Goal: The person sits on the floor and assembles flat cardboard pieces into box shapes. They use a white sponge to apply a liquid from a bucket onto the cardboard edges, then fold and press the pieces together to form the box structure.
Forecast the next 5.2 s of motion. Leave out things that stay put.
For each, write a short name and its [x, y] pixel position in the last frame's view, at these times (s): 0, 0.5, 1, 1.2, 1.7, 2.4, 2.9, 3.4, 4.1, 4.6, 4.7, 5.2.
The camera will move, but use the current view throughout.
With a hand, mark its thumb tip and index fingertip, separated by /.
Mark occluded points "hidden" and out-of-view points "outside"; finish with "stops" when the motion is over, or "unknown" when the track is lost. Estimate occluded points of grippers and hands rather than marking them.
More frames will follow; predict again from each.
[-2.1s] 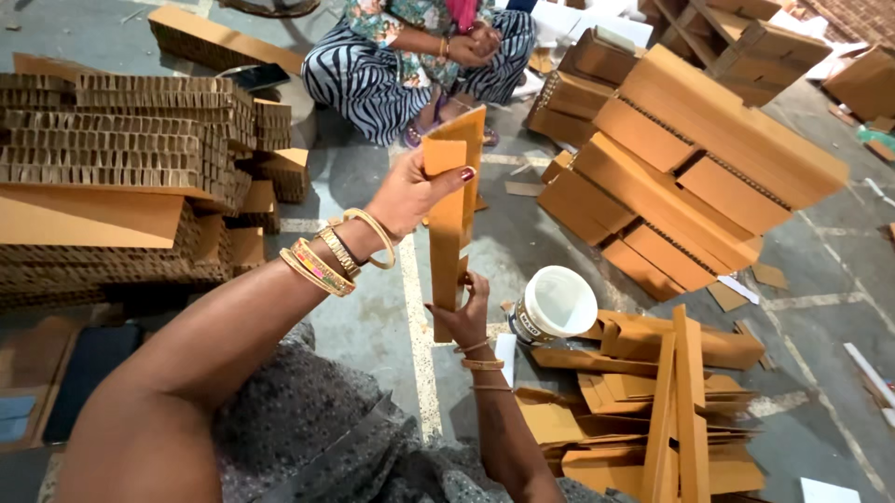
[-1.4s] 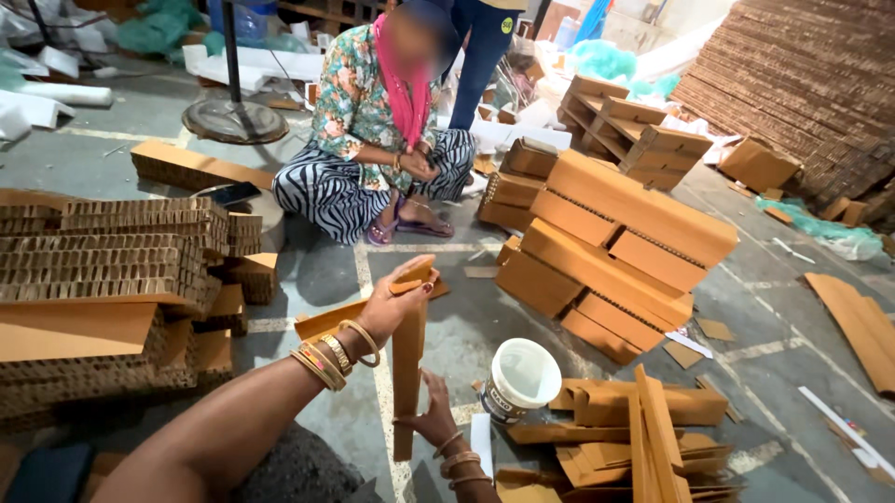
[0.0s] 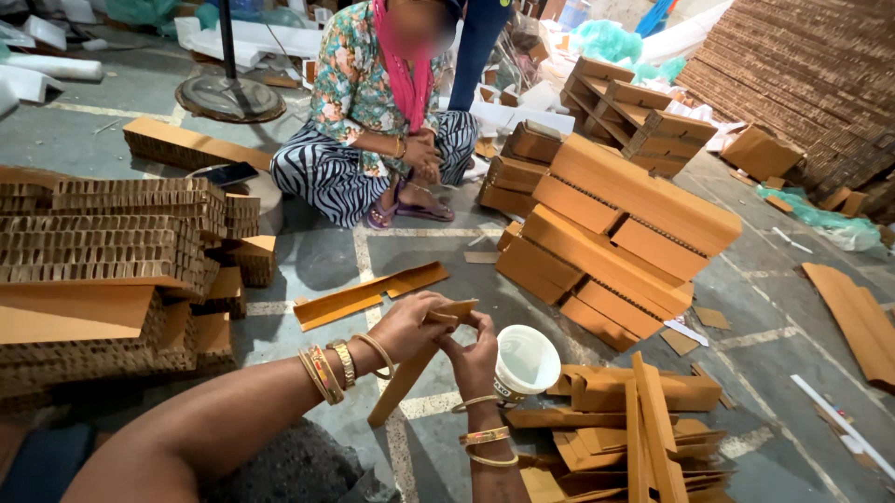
folded notched cardboard strip: [413, 366] [417, 365] [409, 367] [407, 365] [417, 351] [413, 333] [384, 268] [388, 253] [393, 252] [407, 252] [410, 252] [402, 262]
left hand: [448, 329]/[451, 311] [446, 319]/[445, 310] [445, 324]/[442, 314] [450, 324]/[450, 318] [454, 323]/[452, 313] [445, 302]/[442, 294] [338, 203]/[341, 201] [379, 239]/[374, 219] [391, 263]/[389, 248] [410, 286]/[410, 270] [412, 288]/[410, 271] [414, 275]/[399, 260]
right hand: [434, 333]/[460, 312] [441, 326]/[464, 322] [435, 328]/[462, 314] [452, 325]/[470, 297] [464, 316]/[474, 316] [461, 311]/[479, 288] [429, 384]/[462, 329] [409, 374]/[436, 328] [439, 337]/[443, 316] [429, 338]/[431, 336] [427, 342]/[432, 343] [447, 340]/[443, 334]

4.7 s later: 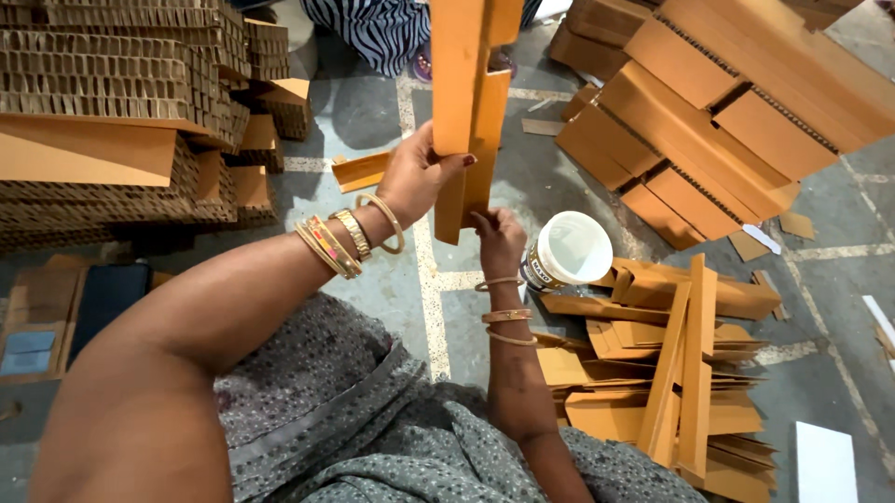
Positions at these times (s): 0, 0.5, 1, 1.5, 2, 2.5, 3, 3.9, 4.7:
folded notched cardboard strip: [466, 105] [454, 117] [403, 224] [413, 177] stops
folded notched cardboard strip: [664, 372] [664, 372] [664, 372] [664, 372] [664, 372] [664, 372] [686, 327] [453, 211] [430, 268]
left hand: [466, 156]/[465, 132] [469, 137]/[452, 115] [429, 225]/[414, 231] [454, 232]/[453, 234] [479, 238]/[460, 222] [492, 234]/[487, 225] [557, 225]/[571, 206] [508, 173]/[508, 149] [593, 263]/[603, 221]
right hand: [475, 215]/[480, 216] [496, 214]/[492, 206] [605, 240]/[605, 233] [572, 254]/[581, 249] [553, 257]/[559, 251] [630, 308]/[649, 310] [661, 356]/[673, 367] [492, 283]/[492, 280] [540, 210]/[535, 197]

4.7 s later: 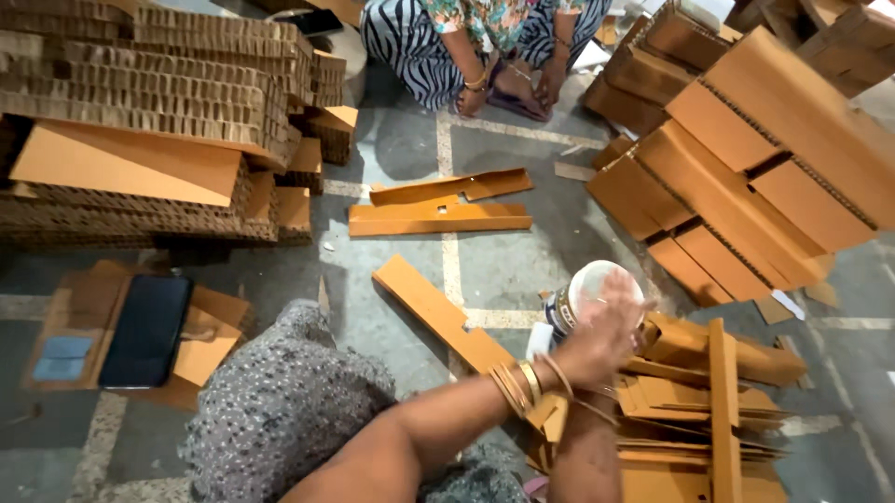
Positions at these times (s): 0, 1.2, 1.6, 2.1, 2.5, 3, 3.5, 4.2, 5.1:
folded notched cardboard strip: [450, 324] [450, 324] [450, 324] [450, 324] [450, 324] [450, 324] [450, 324] [457, 324] [492, 226]
left hand: [627, 343]/[642, 301] [621, 324]/[623, 275] [536, 234]/[531, 204] [588, 273]/[599, 266] [541, 244]/[565, 240] [616, 337]/[601, 284] [502, 252]/[503, 246] [422, 248]/[377, 244] [467, 220]/[465, 181]
right hand: [578, 282]/[573, 266] [623, 277]/[619, 245] [534, 281]/[519, 254] [576, 281]/[561, 262] [542, 279]/[532, 266] [585, 297]/[564, 276] [594, 276]/[582, 242] [486, 388]/[508, 347] [533, 345]/[553, 335]

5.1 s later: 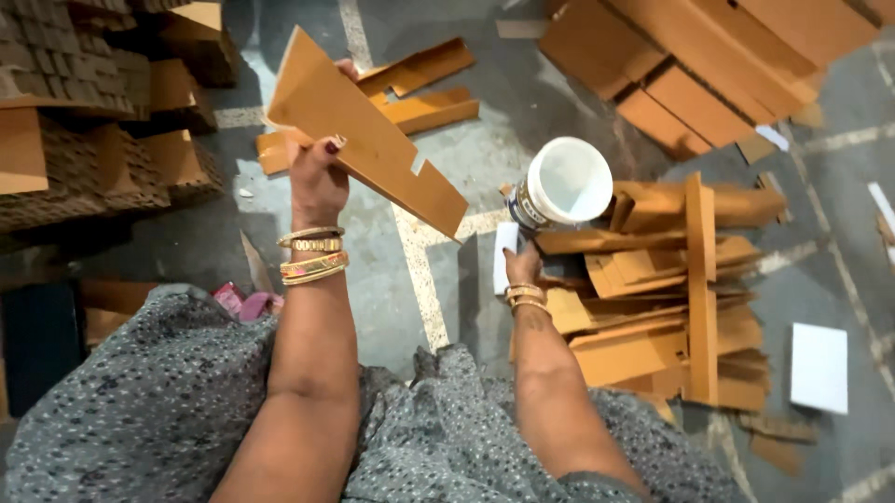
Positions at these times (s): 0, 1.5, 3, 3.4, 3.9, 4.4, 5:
folded notched cardboard strip: [371, 144] [372, 196] [430, 194] [414, 198] [401, 205] [412, 238] [407, 247]
white foam sponge: [505, 258] [571, 191] [599, 179] [604, 185] [572, 174] [449, 165] [437, 187]
left hand: [342, 140]/[332, 82] [365, 200]/[373, 106] [382, 204]/[350, 114] [364, 188]/[331, 110] [354, 194]/[332, 106] [325, 184]/[366, 125] [308, 170]/[382, 128]
right hand: [501, 246]/[521, 230] [570, 192]/[586, 182] [608, 179]/[609, 180] [621, 188]/[613, 187] [587, 175]/[585, 167] [476, 167]/[476, 140] [429, 200]/[439, 174]

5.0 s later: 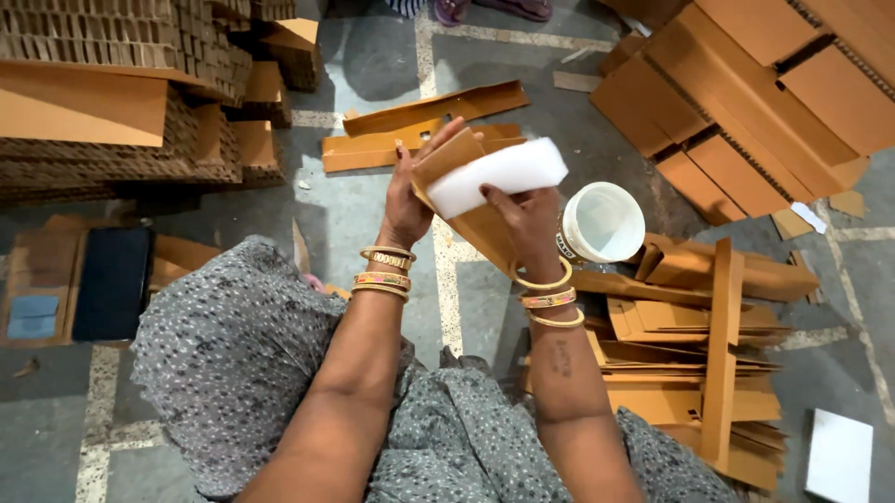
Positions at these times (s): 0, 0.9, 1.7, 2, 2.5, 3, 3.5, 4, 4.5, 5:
folded notched cardboard strip: [473, 210] [471, 213] [446, 178] [443, 180] [444, 175] [442, 182] [455, 181] [468, 192] [470, 174] [458, 146]
white foam sponge: [496, 176] [476, 155] [492, 201] [498, 213] [465, 207] [511, 243] [502, 204] [494, 141] [498, 193] [515, 217]
left hand: [397, 142]/[459, 121] [394, 139]/[459, 121] [380, 154]/[398, 117] [375, 145]/[394, 132] [368, 135]/[391, 131] [355, 140]/[383, 133] [359, 139]/[413, 129] [384, 135]/[445, 128] [381, 138]/[429, 128] [428, 157]/[419, 118]
right hand: [485, 190]/[496, 169] [461, 171]/[496, 138] [486, 210]/[510, 188] [490, 220]/[511, 202] [454, 209]/[466, 198] [503, 250]/[511, 237] [491, 215]/[497, 205] [480, 148]/[494, 138] [486, 199]/[495, 192] [502, 220]/[514, 210]

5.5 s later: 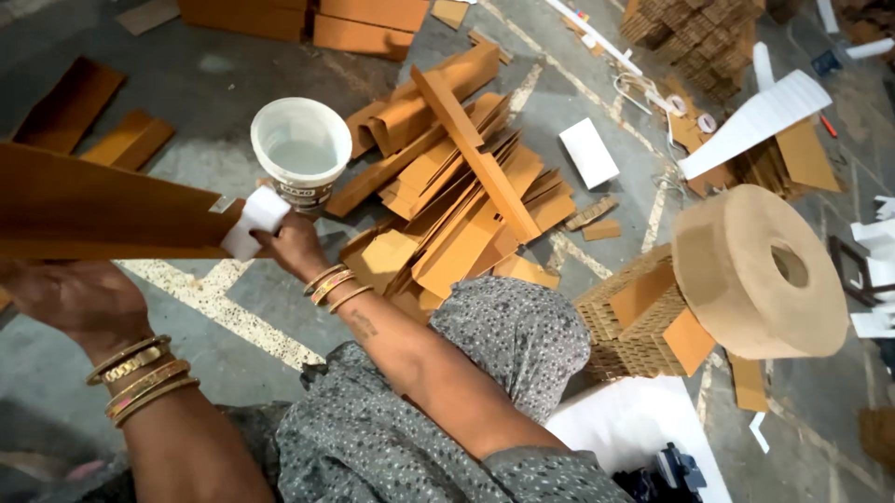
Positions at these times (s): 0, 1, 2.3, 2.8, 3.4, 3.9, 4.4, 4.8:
folded notched cardboard strip: [112, 217] [101, 262] [37, 266] [25, 281] [5, 292] [24, 288] [39, 287] [38, 280]
white foam sponge: [256, 222] [322, 142] [369, 125] [270, 200] [177, 231] [239, 231] [284, 224] [283, 222]
left hand: outside/[8, 197] outside outside outside outside outside outside outside
right hand: [252, 234]/[261, 217] [321, 151]/[331, 139] [379, 122]/[376, 118] [280, 198]/[275, 185] [182, 243]/[183, 210] [240, 243]/[242, 222] [281, 231]/[287, 215] [275, 233]/[279, 221]

